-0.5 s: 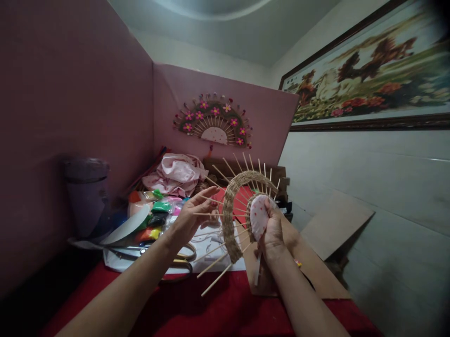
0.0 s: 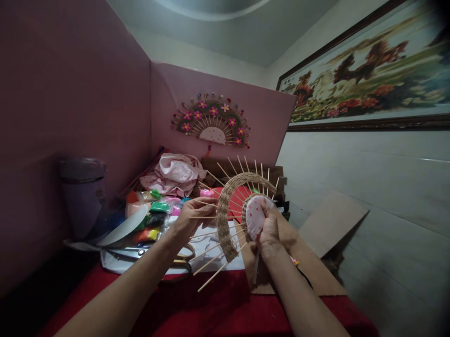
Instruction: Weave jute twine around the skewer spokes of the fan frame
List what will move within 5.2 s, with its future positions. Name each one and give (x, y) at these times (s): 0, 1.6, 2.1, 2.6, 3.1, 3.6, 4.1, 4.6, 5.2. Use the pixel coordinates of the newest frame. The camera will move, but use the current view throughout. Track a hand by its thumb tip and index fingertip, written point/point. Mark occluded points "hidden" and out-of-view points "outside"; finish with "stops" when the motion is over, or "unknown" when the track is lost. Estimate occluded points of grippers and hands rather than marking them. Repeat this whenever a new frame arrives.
woven fan frame with skewer spokes: (246, 207) hidden (263, 200) (264, 199) (264, 199) (265, 200) (263, 200) (266, 200) (269, 199)
jute twine: (212, 210) (209, 203) (207, 203) (220, 214) (220, 214) (213, 206) (222, 216) stops
left hand: (216, 206)/(220, 201) (210, 202)/(209, 206) (207, 201)/(204, 203) (219, 215)/(222, 215) (217, 213)/(220, 214) (199, 190)/(214, 206) (200, 196)/(227, 217) (210, 199)/(227, 215) (217, 213)/(217, 217)

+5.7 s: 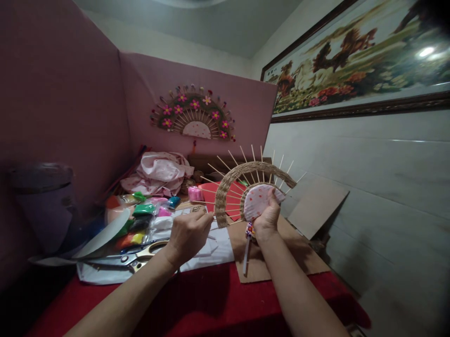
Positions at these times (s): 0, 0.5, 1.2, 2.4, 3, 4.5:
woven fan frame with skewer spokes: (252, 190) (254, 192) (257, 191) (256, 180) (256, 182) (261, 181)
jute twine: (213, 216) (218, 218) hidden (202, 206) (202, 211) (210, 208)
right hand: (273, 189)/(265, 189) (276, 190)/(267, 190) (277, 190)/(267, 190) (250, 189)/(249, 187) (253, 189)/(252, 186) (256, 187)/(253, 186)

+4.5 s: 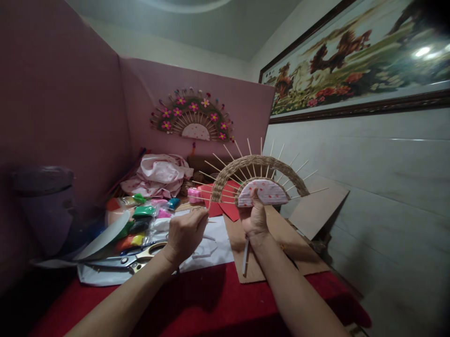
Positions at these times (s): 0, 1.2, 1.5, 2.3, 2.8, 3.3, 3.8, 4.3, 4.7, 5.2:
woven fan frame with skewer spokes: (259, 182) (250, 185) (243, 187) (247, 191) (241, 191) (244, 187) stops
jute twine: (209, 209) (204, 208) (201, 209) (187, 198) (199, 214) (202, 211) stops
left hand: (206, 218)/(211, 214) (203, 211)/(206, 207) (204, 206)/(205, 209) (186, 199)/(187, 199) (205, 212)/(203, 215) (207, 212)/(208, 210) (201, 207)/(202, 202) (202, 214)/(206, 209) stops
right hand: (254, 188)/(251, 186) (252, 188)/(248, 189) (245, 192)/(242, 192) (244, 193)/(245, 196) (241, 194)/(241, 193) (244, 191)/(240, 194) (248, 192)/(243, 194) stops

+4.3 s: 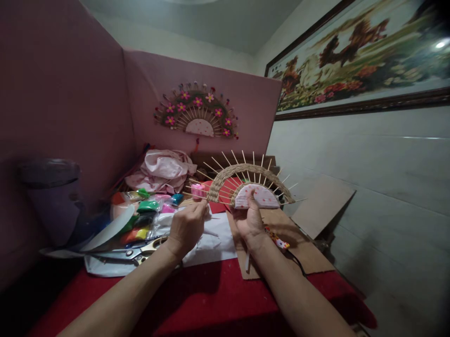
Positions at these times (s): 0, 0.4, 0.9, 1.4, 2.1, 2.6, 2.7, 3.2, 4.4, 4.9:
woven fan frame with skewer spokes: (251, 186) (250, 187) (250, 186) (245, 185) (244, 186) (244, 186) (244, 186) (246, 186) (241, 187) (238, 192)
jute twine: (206, 203) (207, 203) (206, 205) (202, 206) (201, 205) (200, 208) (201, 208) (204, 204) (198, 203) (183, 194)
left hand: (206, 210)/(209, 205) (206, 208)/(208, 203) (206, 208)/(207, 204) (208, 203)/(207, 203) (207, 199)/(206, 199) (206, 206)/(206, 202) (205, 206)/(207, 202) (208, 203)/(207, 208) (201, 198)/(200, 199) (185, 193)/(183, 196)
right hand: (252, 188)/(245, 191) (251, 189)/(245, 192) (252, 188)/(247, 191) (247, 189)/(242, 191) (244, 190)/(241, 192) (246, 190)/(240, 192) (247, 190)/(241, 191) (247, 189)/(243, 191) (245, 190)/(240, 191) (237, 194)/(238, 196)

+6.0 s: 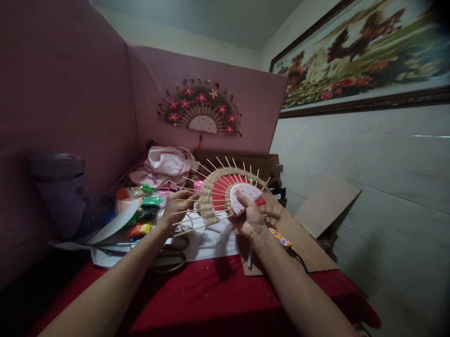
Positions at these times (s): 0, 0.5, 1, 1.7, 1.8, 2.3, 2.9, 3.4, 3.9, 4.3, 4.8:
woven fan frame with skewer spokes: (234, 190) (240, 188) (243, 186) (248, 184) (247, 184) (248, 184) (249, 183) (249, 183) (237, 187) (234, 190) (230, 193)
jute twine: (195, 199) (202, 205) (205, 206) (208, 205) (210, 205) (211, 205) (210, 204) (201, 200) (189, 191) (178, 187) (174, 184)
left hand: (201, 196)/(198, 200) (212, 203)/(210, 201) (211, 201)/(211, 200) (213, 202)/(212, 196) (213, 203)/(213, 195) (214, 202)/(213, 194) (214, 202)/(215, 196) (207, 196)/(207, 195) (193, 188)/(193, 189) (181, 183)/(175, 189) (177, 184)/(180, 183)
right hand: (235, 194)/(236, 193) (243, 190)/(242, 190) unknown

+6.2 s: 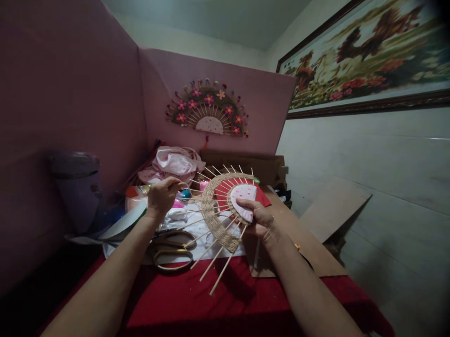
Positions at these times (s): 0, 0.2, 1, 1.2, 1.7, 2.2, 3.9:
woven fan frame with skewer spokes: (232, 200) (232, 200) (226, 206) (226, 206) (225, 210) (222, 214) (220, 223)
jute twine: (180, 184) (180, 185) (178, 188) (178, 188) (175, 182) (182, 189) (169, 185)
left hand: (184, 184)/(183, 185) (185, 184)/(184, 186) (187, 186)/(185, 186) (187, 185)/(185, 185) (178, 183)/(177, 183) (189, 187)/(188, 188) (171, 181)/(167, 187)
right hand: (236, 202)/(234, 200) (237, 202)/(234, 201) (234, 206)/(228, 205) (234, 207)/(229, 205) (233, 210)/(228, 208) (233, 215)/(226, 214) (237, 223)/(229, 225)

